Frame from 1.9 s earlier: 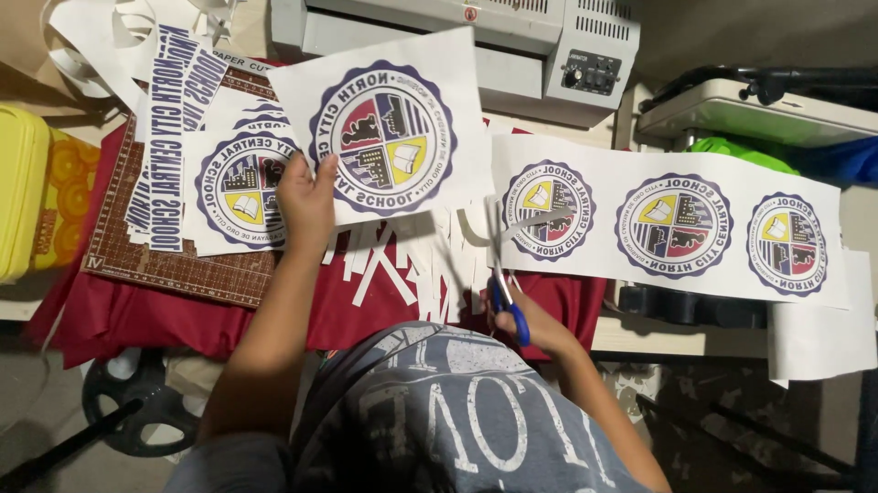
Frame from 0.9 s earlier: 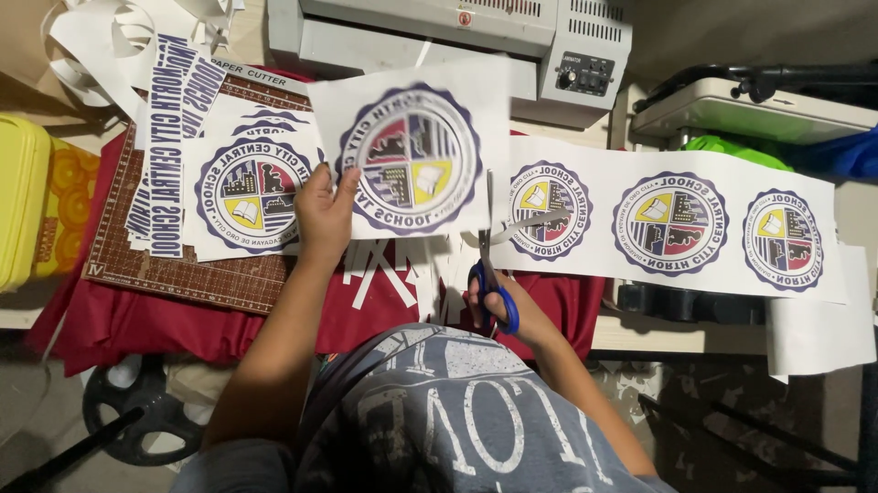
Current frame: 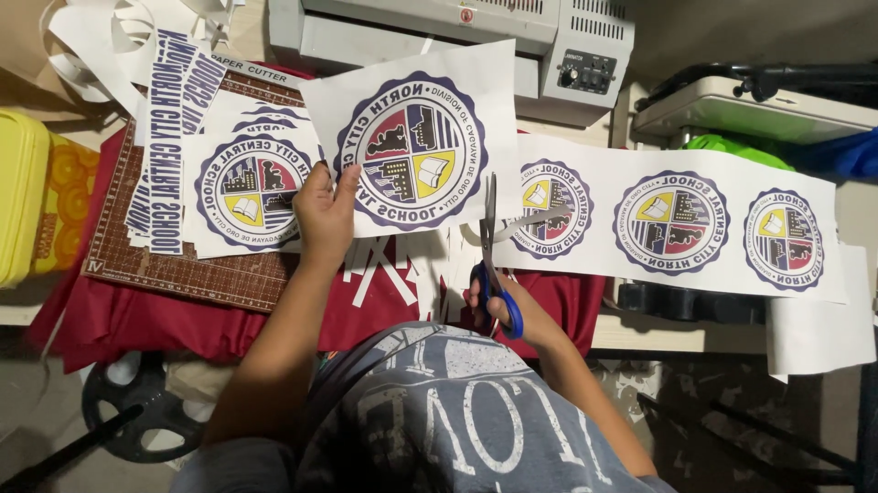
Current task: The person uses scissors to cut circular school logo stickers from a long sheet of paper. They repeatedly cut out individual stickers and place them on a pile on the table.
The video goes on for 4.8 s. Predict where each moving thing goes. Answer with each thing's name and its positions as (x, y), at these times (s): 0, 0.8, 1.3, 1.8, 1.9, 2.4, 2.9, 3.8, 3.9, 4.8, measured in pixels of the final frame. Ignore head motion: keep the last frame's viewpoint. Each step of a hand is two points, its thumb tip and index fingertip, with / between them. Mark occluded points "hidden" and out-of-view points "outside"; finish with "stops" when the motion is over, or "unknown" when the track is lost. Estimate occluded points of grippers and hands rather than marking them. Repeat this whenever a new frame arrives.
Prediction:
blue-handled scissors: (488, 266) (491, 263) (492, 261) (496, 263) (502, 265) (510, 253) (516, 244) (558, 222) (543, 223) (487, 267)
square school logo sheet: (410, 148) (423, 165) (429, 172) (432, 181) (437, 186) (444, 192) (446, 209) (462, 185) (449, 185) (406, 147)
left hand: (356, 170)/(353, 181) (366, 177)/(357, 197) (372, 181)/(367, 197) (376, 183)/(373, 194) (383, 189)/(385, 194) (388, 193)/(390, 195) (395, 201)/(386, 213) (396, 202)/(408, 206) (396, 200)/(404, 201) (340, 158)/(345, 172)
right hand: (495, 304)/(474, 295) (495, 295)/(473, 297) (490, 289)/(476, 294) (497, 284)/(477, 288) (502, 279)/(480, 280) (508, 268)/(482, 268) (521, 260)/(483, 274) (522, 227)/(517, 230) (507, 234)/(505, 231) (492, 297)/(474, 299)

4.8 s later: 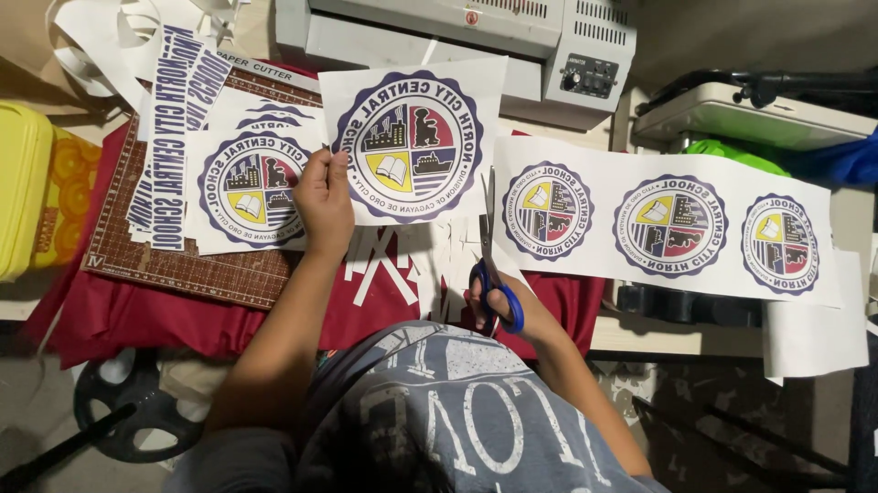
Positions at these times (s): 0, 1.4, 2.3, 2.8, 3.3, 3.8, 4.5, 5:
blue-handled scissors: (488, 266) (502, 258) (519, 257) (501, 216) (475, 237) (493, 222) (577, 310) (566, 324)
square school logo sheet: (409, 145) (432, 171) (448, 205) (447, 201) (424, 211) (305, 164) (282, 185) (282, 185)
long paper strip printed with logos: (669, 226) (669, 226) (669, 226) (669, 226) (669, 226) (669, 226) (669, 226) (719, 203)
left hand: (342, 155)/(348, 169) (366, 173)/(371, 172) (388, 195)/(391, 193) (427, 226)/(446, 226) (377, 223)/(388, 221) (254, 165)/(235, 160) (535, 228)/(527, 201) (543, 189)/(509, 165)
right hand: (494, 295)/(474, 297) (483, 270)/(481, 282) (489, 259)/(483, 257) (506, 225)/(488, 234) (454, 213)/(425, 215) (481, 242)/(475, 253) (560, 317)/(557, 327) (557, 324)/(544, 336)

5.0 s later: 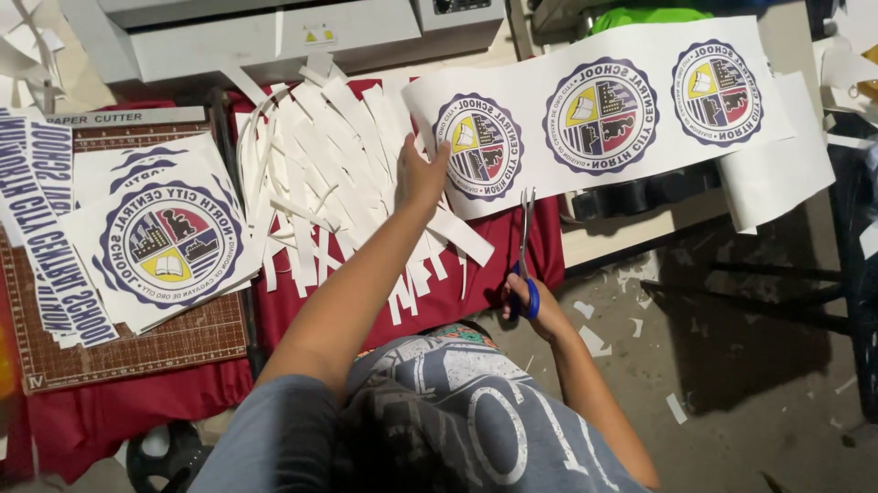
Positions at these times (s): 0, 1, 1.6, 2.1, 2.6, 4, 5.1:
blue-handled scissors: (523, 271) (504, 298) (475, 282) (463, 268) (457, 259) (443, 217) (436, 193)
long paper strip printed with logos: (601, 116) (506, 145) (462, 138) (470, 142) (474, 152) (460, 160) (527, 133)
left hand: (450, 145)/(409, 131) (353, 187)/(349, 183) (307, 189)/(306, 177) (319, 192)/(318, 179) (324, 197)/(324, 185) (322, 211)/(323, 197) (319, 221)/(322, 208)
right hand: (512, 275)/(506, 290) (505, 314)/(499, 324) (498, 293)/(482, 320) (476, 276)/(465, 298) (469, 268)/(458, 291) (449, 218)/(429, 245) (429, 196)/(427, 213)

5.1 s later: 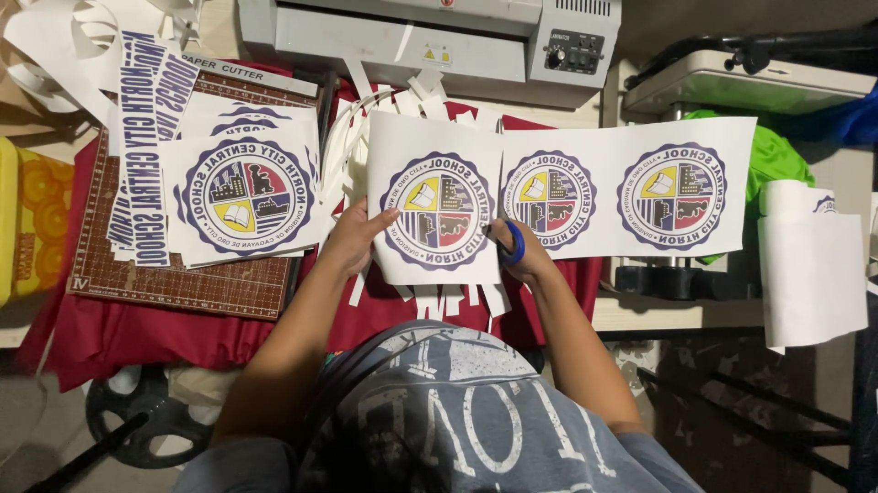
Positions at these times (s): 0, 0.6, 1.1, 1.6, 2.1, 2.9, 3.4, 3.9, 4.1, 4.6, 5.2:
blue-handled scissors: (502, 219) (550, 175) (570, 191) (507, 285) (501, 257) (502, 246) (509, 246) (514, 241) (515, 242) (530, 225) (538, 221)
square school logo sheet: (436, 208) (442, 227) (449, 183) (403, 124) (424, 139) (432, 159) (439, 179) (443, 198) (446, 202) (440, 246) (445, 199)
left hand: (395, 211)/(399, 200) (393, 194)/(389, 189) (391, 188)/(395, 188) (346, 132)/(349, 136) (362, 141)/(364, 141) (372, 154)/(379, 148) (383, 167)/(388, 165) (391, 182)/(398, 177) (392, 184)/(400, 179) (400, 209)/(406, 206) (413, 220)/(419, 221)
right hand: (496, 219)/(486, 235) (518, 203)/(530, 197) (531, 207)/(543, 206) (521, 306)/(492, 300) (505, 280)/(493, 284) (496, 267)/(488, 274) (505, 262)/(491, 270) (513, 252)/(489, 267) (515, 252)/(485, 264) (509, 235)/(499, 238) (500, 231)/(504, 222)

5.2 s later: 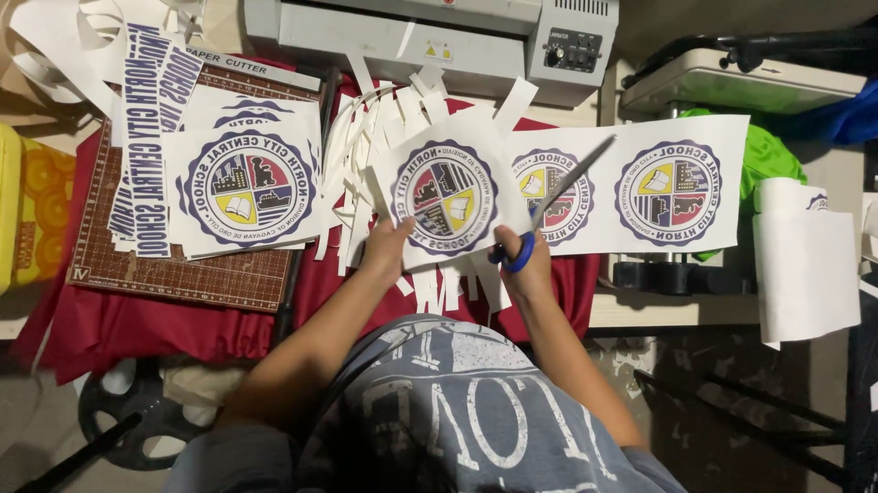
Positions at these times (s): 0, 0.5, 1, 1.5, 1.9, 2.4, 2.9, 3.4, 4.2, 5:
blue-handled scissors: (538, 219) (488, 274) (486, 258) (493, 245) (495, 245) (502, 247) (510, 239) (516, 233) (510, 234) (490, 251)
square school logo sheet: (444, 197) (390, 127) (406, 138) (423, 155) (431, 167) (437, 176) (446, 191) (447, 207) (433, 165) (407, 131)
left hand: (412, 219)/(418, 219) (346, 157)/(349, 166) (357, 163)/(356, 181) (375, 173)/(374, 185) (381, 181)/(383, 185) (388, 186)/(391, 189) (397, 194)/(396, 198) (400, 202)/(403, 200) (385, 184)/(387, 193) (349, 142)/(336, 169)
right hand: (499, 229)/(503, 220) (500, 304)/(474, 295) (484, 282)/(477, 284) (497, 271)/(479, 276) (489, 266)/(480, 274) (495, 265)/(482, 271) (499, 250)/(486, 259) (506, 242)/(490, 257) (482, 255)/(484, 257) (502, 287)/(476, 279)

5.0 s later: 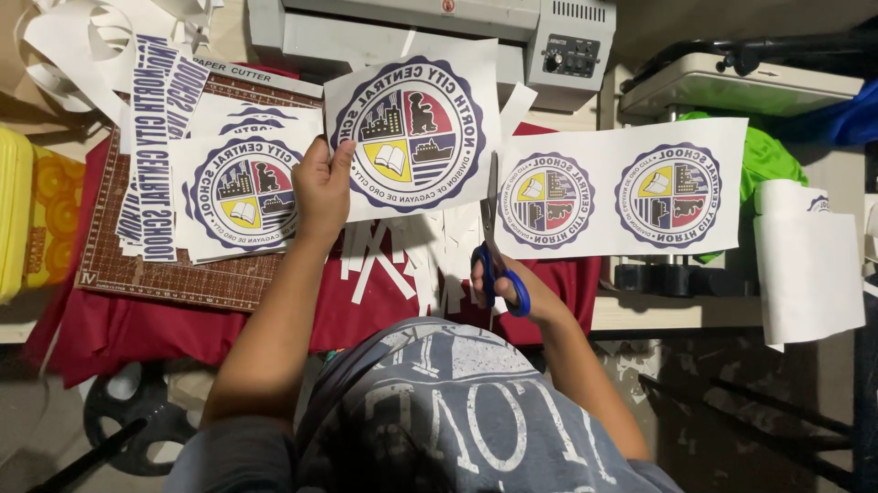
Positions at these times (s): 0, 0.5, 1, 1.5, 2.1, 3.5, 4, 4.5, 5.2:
blue-handled scissors: (491, 251) (490, 249) (491, 249) (501, 246) (511, 244) (505, 246) (579, 314) (619, 251) (742, 204)
square school logo sheet: (409, 133) (413, 147) (424, 161) (433, 175) (445, 197) (267, 178) stops
long paper strip printed with logos: (619, 190) (619, 190) (619, 190) (619, 190) (619, 190) (619, 190) (619, 190) (636, 182) (638, 134)
left hand: (352, 144)/(340, 170) (359, 155)/(360, 164) (370, 166)/(364, 185) (381, 176)/(379, 191) (394, 191)/(391, 203) (406, 183)/(400, 156) (520, 249)/(529, 218) (513, 241)/(519, 216) (517, 225)/(509, 203)
right hand: (504, 286)/(478, 279) (499, 280)/(475, 281) (490, 273)/(476, 277) (490, 265)/(486, 272) (507, 253)/(484, 256) (486, 264)/(491, 273) (562, 321)/(560, 333) (594, 246)/(602, 248) (680, 198)/(685, 190)

